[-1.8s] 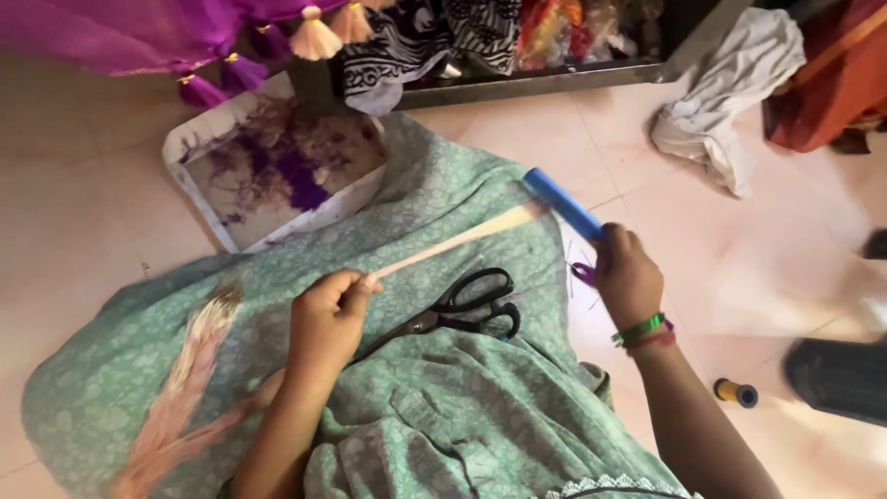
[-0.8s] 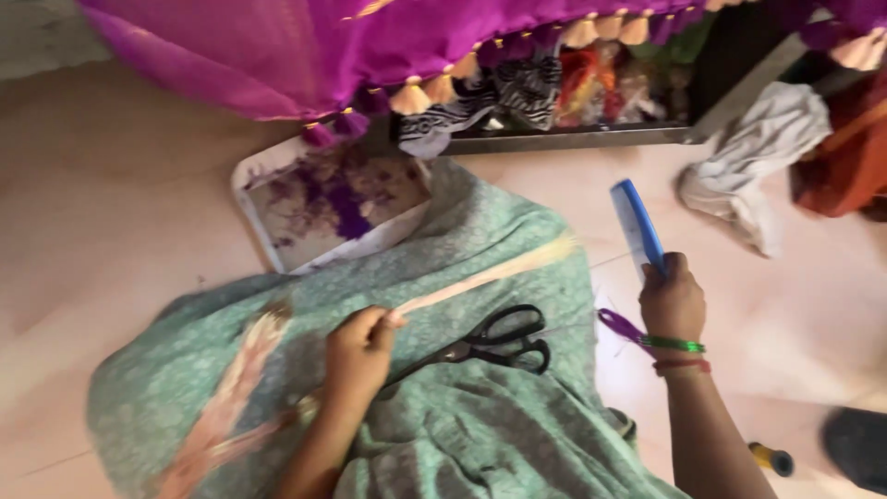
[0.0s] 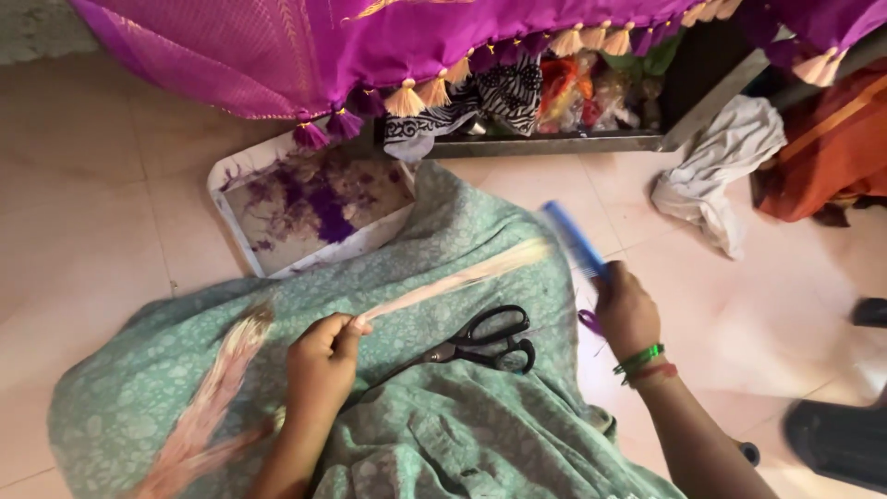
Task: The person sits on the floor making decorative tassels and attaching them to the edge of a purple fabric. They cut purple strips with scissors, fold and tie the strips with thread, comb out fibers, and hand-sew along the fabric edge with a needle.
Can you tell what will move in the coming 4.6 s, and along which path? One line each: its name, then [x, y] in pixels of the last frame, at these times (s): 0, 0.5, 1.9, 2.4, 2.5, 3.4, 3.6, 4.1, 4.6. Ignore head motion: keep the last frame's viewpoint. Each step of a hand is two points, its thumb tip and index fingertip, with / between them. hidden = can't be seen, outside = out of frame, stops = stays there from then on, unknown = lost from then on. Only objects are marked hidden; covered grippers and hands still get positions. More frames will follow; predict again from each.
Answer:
blue plastic comb: [578, 251] [599, 239] [472, 286] stops
black-handled scissors: [450, 349] [450, 349] [450, 349] [450, 349] [454, 346] [478, 321] [466, 318] [454, 295] [526, 314]
peach silk thread bundle: [427, 291] [389, 287] [244, 384] [361, 328] [353, 322] [336, 281] [342, 278] [340, 220] [360, 210]
left hand: [358, 317]/[363, 321] [316, 314]/[321, 318] [355, 338]/[345, 298] [375, 325]/[368, 326] [365, 316]/[358, 319] [330, 251]/[328, 255] [342, 249]/[334, 255] [336, 222]/[333, 225] [360, 224]/[346, 220]
right hand: [591, 284]/[600, 278] [609, 265]/[615, 264] [362, 323]/[352, 327] [474, 303]/[472, 299] [504, 346]/[492, 331] [527, 379]/[517, 375] [517, 369]/[508, 371] [473, 357]/[478, 348] [554, 375]/[547, 334]

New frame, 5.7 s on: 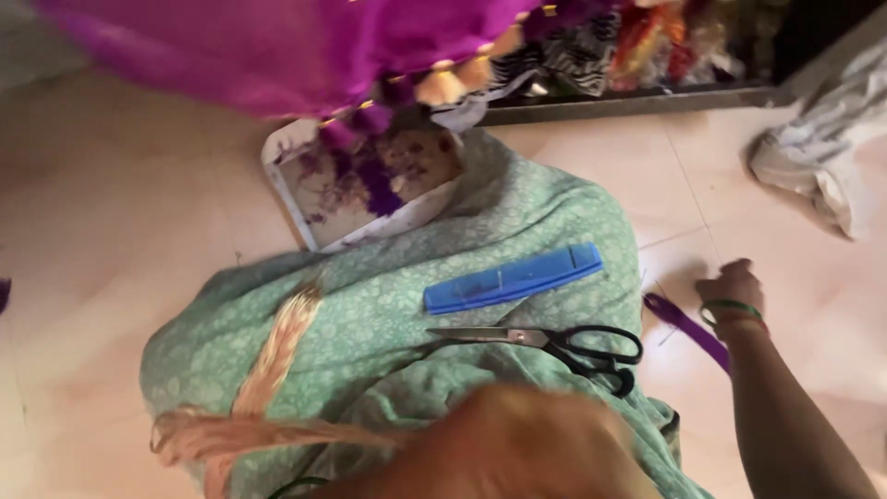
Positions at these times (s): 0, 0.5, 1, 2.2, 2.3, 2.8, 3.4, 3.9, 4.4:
peach silk thread bundle: [312, 434] [275, 466] outside [245, 477] [249, 473] [243, 475] [233, 476] stops
sewing needle: hidden hidden [646, 216] [475, 335] [475, 335] [469, 342] [468, 349] [467, 356] [460, 356]
right hand: [706, 280]/[730, 271] [642, 256]/[638, 249] [620, 250]/[624, 242] [487, 367]/[485, 353] [488, 368]/[485, 354] [480, 369]/[479, 357] [480, 371]/[483, 352] [482, 365]/[481, 350] [482, 359]/[472, 341]

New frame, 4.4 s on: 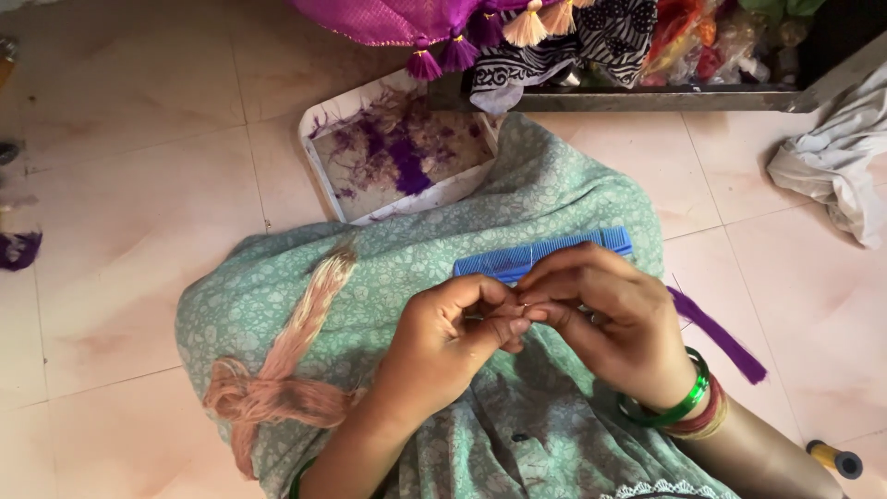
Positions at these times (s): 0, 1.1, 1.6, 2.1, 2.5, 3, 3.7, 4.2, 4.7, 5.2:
peach silk thread bundle: [305, 401] [623, 228] [94, 82] [462, 188] [504, 138] [666, 99] [658, 96] [676, 94] [640, 162] [588, 264]
sewing needle: [524, 304] hidden hidden hidden [545, 128] hidden hidden hidden hidden hidden
left hand: [517, 322]/[519, 315] [510, 334]/[508, 329] unknown
right hand: [544, 308]/[537, 288] [769, 119]/[775, 119] [474, 275]/[470, 259] [498, 133]/[498, 116] outside outside outside outside unknown

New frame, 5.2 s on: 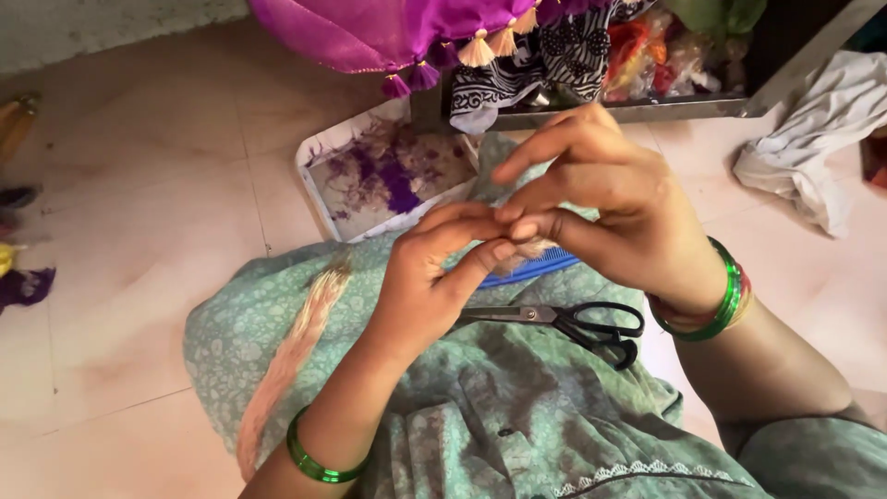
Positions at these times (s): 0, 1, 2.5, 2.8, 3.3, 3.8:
blue plastic comb: [534, 266] [881, 276] [713, 192] [691, 187] [673, 192] [623, 202]
peach silk thread bundle: [531, 245] [799, 155] [550, 246] [546, 252] [528, 257] [507, 264]
sewing needle: hidden hidden [436, 247] [429, 250] [407, 264] [389, 266]
left hand: [506, 245]/[512, 230] [702, 146]/[713, 139] [446, 270]/[455, 275] [437, 275]/[447, 280] [417, 290]/[427, 293] [397, 296]/[409, 298]
right hand: [521, 230]/[512, 210] [811, 301]/[834, 299] [684, 237]/[692, 231] [679, 232]/[686, 227] [677, 236]/[679, 227] [657, 240]/[661, 233]

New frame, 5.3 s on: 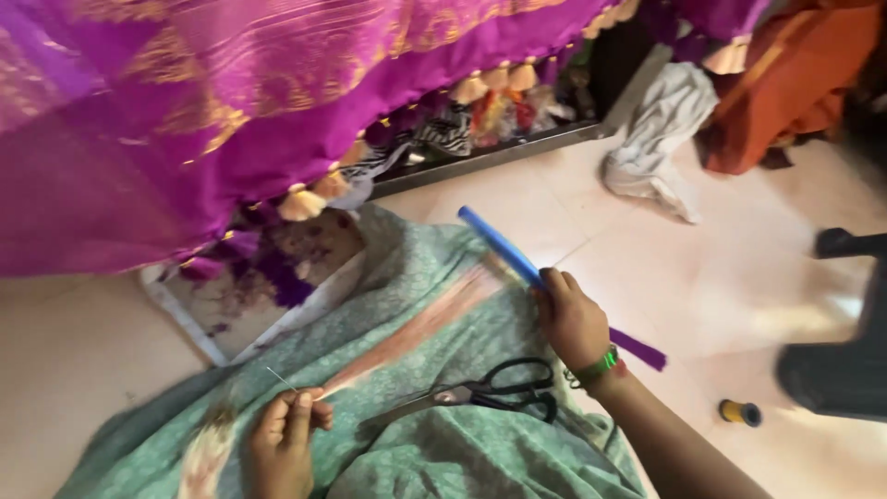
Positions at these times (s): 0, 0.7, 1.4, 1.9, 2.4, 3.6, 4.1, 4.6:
blue plastic comb: [509, 256] [543, 248] [557, 256] [576, 255] [576, 273] [526, 294] [529, 289] [595, 267]
sewing needle: [281, 378] [273, 378] [274, 381] [274, 379] [271, 383] [257, 379] [267, 370] [267, 375]
right hand: [536, 287]/[543, 274] [558, 287]/[566, 275] [571, 289]/[579, 278] [590, 289]/[599, 280] [592, 302]/[600, 296] [570, 320]/[577, 310] [584, 312]/[592, 303] [614, 299]/[618, 295]

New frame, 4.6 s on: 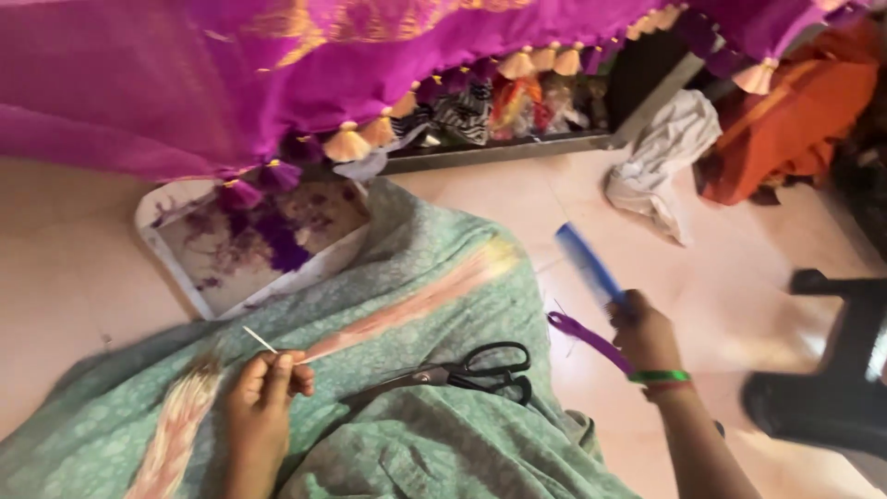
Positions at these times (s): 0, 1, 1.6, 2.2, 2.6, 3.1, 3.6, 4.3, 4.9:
blue plastic comb: [595, 273] [619, 241] [538, 257] [537, 238] [526, 240] [500, 265] [551, 259] [560, 260] [553, 266]
peach silk thread bundle: [409, 308] [462, 298] [466, 292] [446, 305] [443, 310] [406, 318] [416, 315] [407, 314] [409, 310]
sewing needle: [261, 341] [316, 284] [368, 293] [336, 325] [341, 322] [266, 329] [273, 330] [261, 330] [265, 325]
left hand: [283, 360]/[297, 358] [336, 310]/[355, 312] [379, 316]/[385, 329] [351, 350]/[356, 363] [348, 353]/[351, 365] [288, 346]/[296, 354] [293, 350]/[299, 360] [283, 350]/[288, 360] [286, 349]/[292, 357]
right hand: [610, 305]/[613, 303] [610, 293]/[590, 282] [550, 283]/[559, 282] [543, 271]/[551, 267] [533, 268]/[544, 269] [535, 293]/[537, 279] [566, 293]/[571, 285] [579, 288]/[587, 288] [557, 306]/[569, 293]

